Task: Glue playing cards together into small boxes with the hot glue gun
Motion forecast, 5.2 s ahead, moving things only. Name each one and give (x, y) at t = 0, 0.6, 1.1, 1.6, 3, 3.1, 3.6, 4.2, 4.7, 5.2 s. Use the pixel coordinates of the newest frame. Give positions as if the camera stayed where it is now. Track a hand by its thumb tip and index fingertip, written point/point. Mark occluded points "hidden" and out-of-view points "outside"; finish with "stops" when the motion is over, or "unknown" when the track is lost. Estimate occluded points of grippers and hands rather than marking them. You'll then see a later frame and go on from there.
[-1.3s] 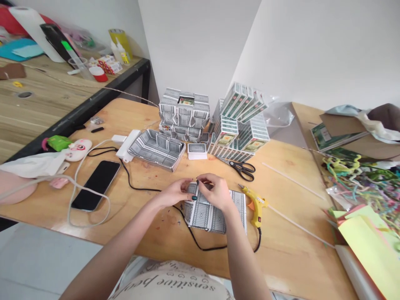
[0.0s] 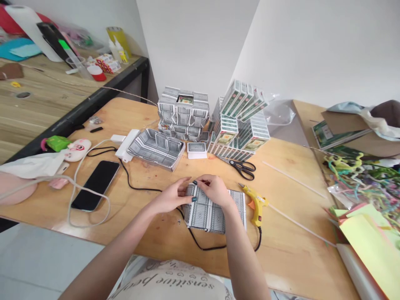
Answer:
grey patterned playing-card box: (215, 210) (215, 210) (213, 194) (216, 199) (197, 187) (196, 185) (188, 186) (189, 187) (187, 187) (182, 180)
left hand: (193, 199)/(192, 180) (194, 197)/(193, 180) (196, 205)/(201, 169) (193, 204)/(201, 183) (195, 197)/(204, 171) (194, 197)/(202, 169) (181, 195)/(189, 172) (165, 199)/(171, 178) (158, 202)/(166, 185) (161, 203)/(176, 200)
right hand: (197, 182)/(194, 185) (199, 180)/(195, 184) (210, 213)/(212, 177) (210, 211)/(209, 187) (204, 202)/(212, 173) (204, 201)/(212, 173) (199, 197)/(208, 175) (209, 160)/(205, 157) (199, 158)/(197, 150) (200, 155)/(199, 149)

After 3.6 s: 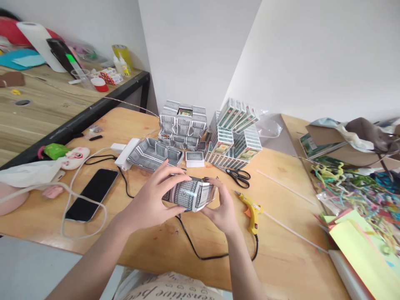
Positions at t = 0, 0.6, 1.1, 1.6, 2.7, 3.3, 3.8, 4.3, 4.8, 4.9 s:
grey patterned playing-card box: (189, 193) (190, 194) (188, 194) (183, 188) (196, 203) (196, 202) (198, 205) (197, 200) (196, 185) (196, 185)
red diamonds playing card: (194, 156) (194, 156) (194, 156) (191, 156) (198, 152) (231, 175) (241, 204) (240, 206) (231, 208) (235, 208)
left hand: (182, 202)/(191, 179) (167, 206)/(173, 185) (160, 209)/(168, 192) (162, 210)/(178, 207) (194, 243)/(203, 242) (193, 244)/(201, 244) (191, 250)/(195, 250) (189, 236)/(194, 239) (184, 209)/(194, 205) (186, 207)/(197, 204)
right hand: (199, 204)/(207, 182) (208, 169)/(204, 166) (197, 166)/(196, 158) (198, 163)/(197, 158) (200, 163)/(204, 148) (236, 186)/(225, 175) (242, 216)/(237, 202) (239, 218)/(237, 201) (234, 212)/(236, 208) (237, 210)/(237, 205)

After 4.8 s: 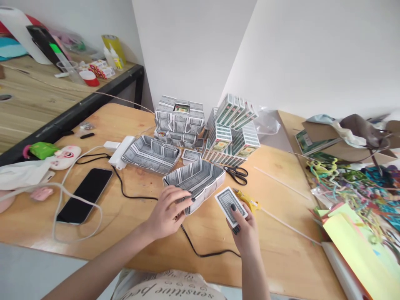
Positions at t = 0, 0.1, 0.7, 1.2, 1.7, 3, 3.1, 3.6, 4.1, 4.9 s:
red diamonds playing card: (231, 207) (234, 207) (227, 214) (225, 214) (217, 214) (209, 214) (208, 214) (205, 214) (207, 208) (207, 209)
left hand: (183, 208)/(192, 205) (184, 206)/(195, 203) (197, 217)/(208, 220) (199, 219)/(207, 222) (195, 218)/(202, 221) (188, 222)/(195, 226) (188, 221)/(194, 225) (185, 218)/(190, 222) (199, 220)/(200, 207) (198, 214)/(204, 206)
right hand: (233, 210)/(234, 206) (235, 208)/(236, 203) (227, 213)/(226, 196) (225, 212)/(219, 195) (219, 211)/(210, 198) (211, 209)/(208, 206) (210, 209)/(207, 206) (204, 209)/(197, 210) (211, 205)/(208, 213) (211, 204)/(207, 211)

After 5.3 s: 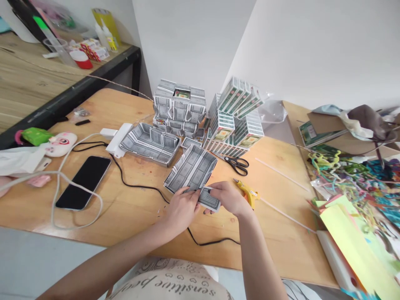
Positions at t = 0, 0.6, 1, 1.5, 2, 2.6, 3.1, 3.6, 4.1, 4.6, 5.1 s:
grey patterned playing-card box: (190, 171) (191, 171) (191, 171) (191, 171) (190, 171) (191, 170) (191, 169) (191, 170) (207, 166) (210, 164) (213, 171)
red diamonds playing card: (208, 199) (208, 199) (206, 200) (206, 199) (207, 199) (209, 199) (208, 200) (204, 198) (212, 186) (209, 185) (197, 187)
left hand: (197, 203)/(203, 196) (197, 202)/(202, 196) (198, 202)/(202, 200) (198, 202)/(203, 198) (199, 202)/(203, 194) (205, 207)/(202, 199) (202, 194)/(195, 203) (202, 193)/(196, 203) (206, 186)/(208, 191) (204, 180)/(198, 192) (197, 174)/(199, 178)
right hand: (210, 196)/(199, 198) (212, 196)/(203, 199) (208, 195)/(205, 201) (207, 192)/(204, 200) (207, 193)/(203, 199) (208, 195)/(205, 193) (206, 193)/(203, 192) (204, 192)/(208, 197) (219, 183)/(222, 189) (218, 184)/(221, 192) (223, 183)/(218, 177)

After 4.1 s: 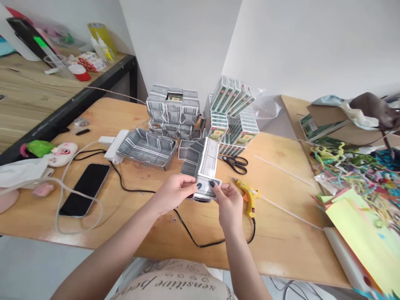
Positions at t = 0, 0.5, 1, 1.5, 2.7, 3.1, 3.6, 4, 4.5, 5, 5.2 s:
grey patterned playing-card box: (201, 167) (204, 164) (208, 172) (213, 176) (213, 178) (214, 179) stops
red diamonds playing card: (207, 187) (204, 186) (191, 189) (188, 187) (184, 188) (186, 189) (187, 190) stops
left hand: (200, 187)/(202, 192) (199, 181)/(193, 194) (190, 176)/(193, 180) (190, 189)/(195, 180) (186, 192)/(193, 189) (187, 194)/(195, 190) (190, 196)/(193, 181) (189, 196)/(194, 181) (191, 198)/(195, 184) (188, 196)/(195, 187) (189, 196)/(196, 189)
right hand: (213, 184)/(218, 189) (212, 184)/(217, 192) (219, 184)/(214, 177) (220, 184)/(223, 176) (220, 184)/(223, 175) (220, 185)/(225, 176) (220, 186)/(225, 177) stops

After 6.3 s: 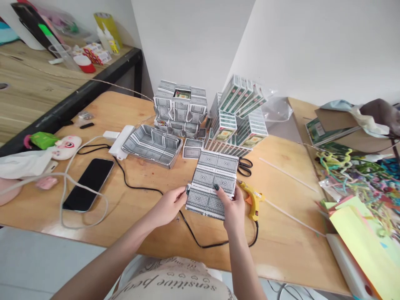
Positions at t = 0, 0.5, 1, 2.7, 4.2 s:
grey patterned playing-card box: (212, 184) (208, 185) (207, 186) (206, 189) (201, 193)
red diamonds playing card: (188, 190) (184, 187) (184, 187) (190, 170) (192, 166)
left hand: (191, 194)/(197, 194) (184, 191)/(187, 197) (181, 191)/(188, 188) (190, 169)/(194, 172) (190, 166)/(194, 168)
right hand: (219, 188)/(225, 181) (214, 189)/(221, 185) (213, 190)/(220, 186) (198, 205)/(198, 205) (203, 168)/(195, 168)

